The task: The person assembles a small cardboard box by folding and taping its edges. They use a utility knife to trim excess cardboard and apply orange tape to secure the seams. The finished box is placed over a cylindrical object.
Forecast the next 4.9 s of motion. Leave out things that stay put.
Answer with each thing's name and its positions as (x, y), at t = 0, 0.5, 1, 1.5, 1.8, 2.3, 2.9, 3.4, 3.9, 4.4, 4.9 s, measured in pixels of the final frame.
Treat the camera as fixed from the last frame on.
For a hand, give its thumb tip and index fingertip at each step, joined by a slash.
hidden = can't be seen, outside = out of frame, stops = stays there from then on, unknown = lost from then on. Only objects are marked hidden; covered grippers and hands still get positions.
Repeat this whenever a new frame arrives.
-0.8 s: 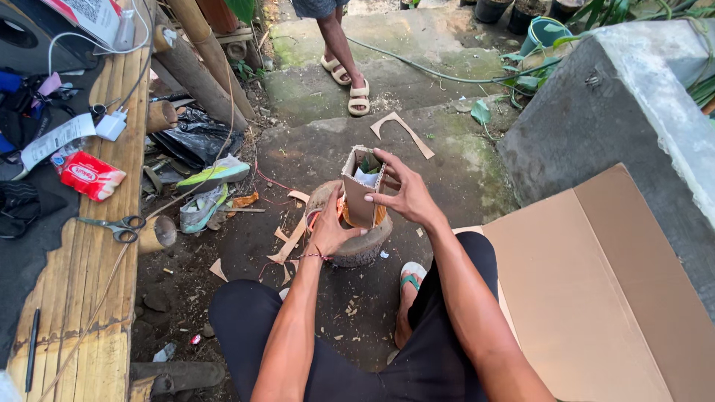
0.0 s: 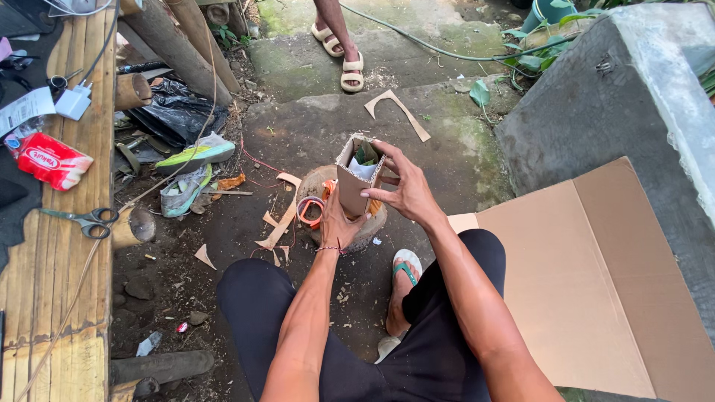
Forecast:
tall cardboard box around a potted plant: (357, 179) (361, 175) (358, 177) (357, 176) (357, 176) (357, 176) (357, 176) (357, 176) (361, 176) (366, 165) (360, 174)
orange tape dispenser: (314, 208) (314, 208) (314, 208) (313, 201) (295, 196) (322, 277) (324, 233) (330, 228) (333, 220) (339, 212) (335, 260)
left hand: (369, 218)/(337, 181) (367, 215)/(338, 181) (363, 225)/(334, 179) (321, 214)/(313, 209) (295, 207)/(292, 209) (320, 285)/(313, 271) (322, 235)/(325, 229) (331, 227)/(339, 219) (333, 219)/(344, 214) (335, 214)/(344, 209) (333, 254)/(335, 254)
right hand: (363, 194)/(375, 142) (360, 211)/(382, 187) (369, 191)/(405, 150) (363, 185)/(368, 149) (360, 183)/(366, 147) (349, 223)/(334, 223) (355, 151)/(359, 146) (353, 153)/(358, 143) (338, 157)/(356, 161) (347, 138)/(357, 142) (349, 143)/(353, 142)

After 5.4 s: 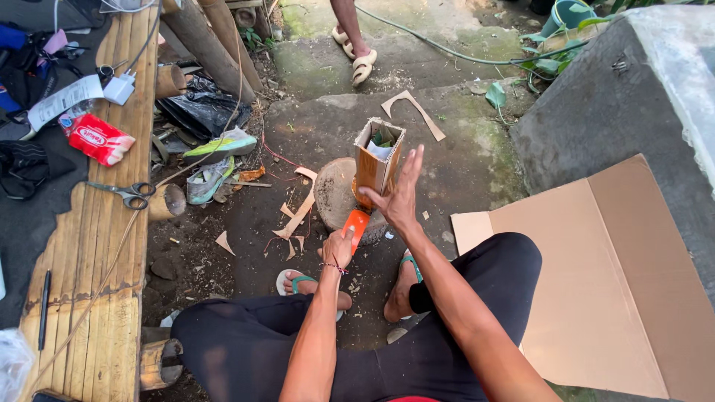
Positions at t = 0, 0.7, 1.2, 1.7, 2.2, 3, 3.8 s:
orange tape dispenser: (354, 229) (355, 234) (95, 43) (254, 133) (316, 181) (330, 253) (313, 238)
left hand: (351, 227)/(348, 232) (357, 222)/(349, 238) (97, 61)/(133, 66) (280, 134)/(267, 128) (332, 184)/(325, 184) (326, 254)/(330, 258) (321, 249)/(315, 246)
right hand: (360, 192)/(412, 153) (360, 209)/(393, 174) (359, 208)/(382, 172) (355, 203)/(381, 171) (354, 203)/(374, 180) (347, 205)/(376, 171) (359, 210)/(381, 165)

